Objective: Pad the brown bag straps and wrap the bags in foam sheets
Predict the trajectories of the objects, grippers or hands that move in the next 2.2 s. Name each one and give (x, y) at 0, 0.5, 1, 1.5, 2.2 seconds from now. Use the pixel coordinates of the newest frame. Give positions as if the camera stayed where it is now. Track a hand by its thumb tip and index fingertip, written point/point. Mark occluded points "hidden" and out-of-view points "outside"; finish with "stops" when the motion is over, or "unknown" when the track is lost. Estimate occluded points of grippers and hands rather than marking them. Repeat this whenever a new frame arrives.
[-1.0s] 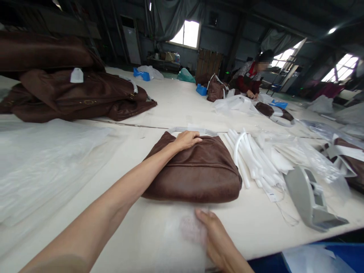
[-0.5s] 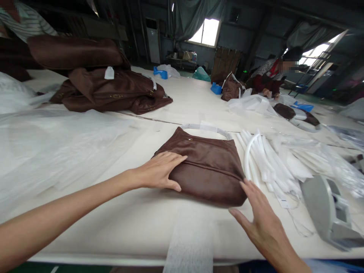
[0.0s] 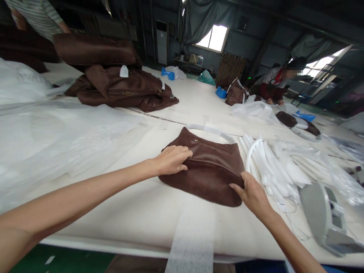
left hand: (185, 166)/(187, 160) (192, 169)/(197, 167) (165, 167)/(171, 162) (166, 164)/(166, 168) (208, 167)/(216, 158)
right hand: (236, 181)/(243, 183) (232, 182)/(231, 188) (234, 190)/(232, 185) (245, 195)/(233, 189) (240, 199)/(226, 191)

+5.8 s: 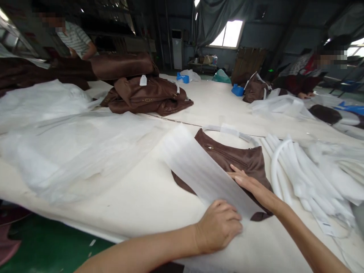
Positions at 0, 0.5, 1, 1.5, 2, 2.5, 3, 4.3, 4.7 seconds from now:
brown leather handbag: (227, 167) (232, 168) (222, 164) (223, 160) (224, 162) (220, 162) (218, 159) (225, 166) (225, 165)
white foam padding sheet: (205, 173) (212, 181) (217, 201) (217, 188) (238, 194) (216, 191) (214, 191) (230, 202) (227, 200)
curved white foam tube: (275, 161) (275, 161) (275, 161) (275, 161) (275, 161) (275, 161) (275, 161) (272, 153) (257, 164)
left hand: (242, 231)/(240, 230) (207, 168)/(219, 156) (196, 180)/(195, 181) (201, 166)/(204, 161) (198, 169)/(205, 169) (194, 173)/(202, 177) (191, 171)/(205, 173) (194, 180)/(211, 175) (198, 178)/(212, 174)
right hand: (235, 179)/(224, 173) (230, 189)/(221, 173) (250, 197)/(251, 201) (252, 183)/(252, 182) (202, 186)/(195, 176) (251, 216)/(244, 202) (250, 188)/(247, 192) (270, 169)/(275, 170) unknown

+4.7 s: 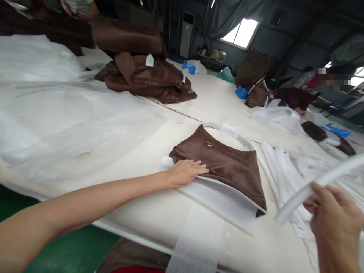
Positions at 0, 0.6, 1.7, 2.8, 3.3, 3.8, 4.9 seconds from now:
brown leather handbag: (222, 165) (216, 161) (215, 160) (219, 163) (220, 169) (218, 168) (214, 168)
long white foam wrap strip: (196, 239) (196, 239) (196, 239) (196, 239) (196, 239) (196, 239) (229, 130)
white foam padding sheet: (219, 199) (225, 204) (210, 194) (212, 195) (209, 197) (219, 205) (219, 205)
curved white foam tube: (252, 168) (221, 187) (220, 184) (225, 189) hidden hidden hidden
left hand: (194, 174)/(208, 172) (202, 170)/(207, 169) (189, 168)/(206, 167) (195, 172)/(208, 172) (193, 176)/(205, 175) (212, 191)/(223, 184) (204, 194)/(221, 184)

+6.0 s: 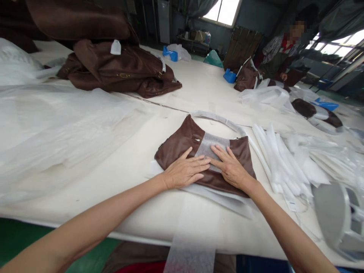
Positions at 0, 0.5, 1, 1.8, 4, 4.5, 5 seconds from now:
long white foam wrap strip: (213, 150) (213, 154) (213, 153) (209, 163) hidden hidden (209, 160)
piece of clear tape: hidden hidden hidden hidden outside outside (284, 198)
left hand: (202, 179)/(210, 169) (204, 177)/(211, 168) (203, 177)/(208, 170) (201, 158)/(197, 162) unknown
right hand: (221, 167)/(207, 160) (219, 256)/(194, 235) (213, 207)/(199, 199) (214, 154)/(219, 166) outside outside unknown

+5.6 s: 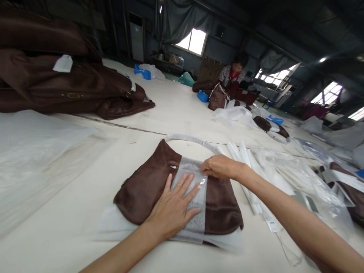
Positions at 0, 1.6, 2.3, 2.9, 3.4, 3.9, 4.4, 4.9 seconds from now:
piece of clear tape: hidden hidden (338, 244) outside (237, 217) (183, 173) (185, 172) hidden
right hand: (206, 173)/(208, 178) (286, 216)/(277, 211) (347, 243)/(344, 247) outside (242, 213)/(242, 222) (187, 170)/(189, 174) (184, 169)/(187, 158) (187, 190)/(182, 173)

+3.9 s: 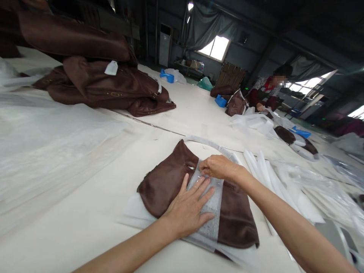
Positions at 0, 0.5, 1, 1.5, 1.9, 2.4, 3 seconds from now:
brown leather handbag: (198, 199) (198, 199) (198, 199) (198, 199) (196, 193) (197, 190) (210, 213)
long white foam wrap strip: (206, 201) (204, 201) (204, 201) (202, 204) (200, 203) (201, 199) (222, 217)
white foam padding sheet: (191, 240) (191, 240) (191, 240) (191, 240) (191, 240) (191, 240) outside
left hand: (214, 216)/(215, 190) (213, 217)/(215, 190) (214, 219)/(215, 194) (199, 192)/(197, 198) (201, 186)/(208, 170) (201, 185)/(206, 169) (178, 201)/(176, 193)
right hand: (204, 172)/(205, 176) (200, 170)/(204, 160) (202, 191)/(198, 174) (198, 198)/(193, 181) (204, 190)/(207, 170) (205, 188)/(209, 170) (242, 269)/(228, 256)

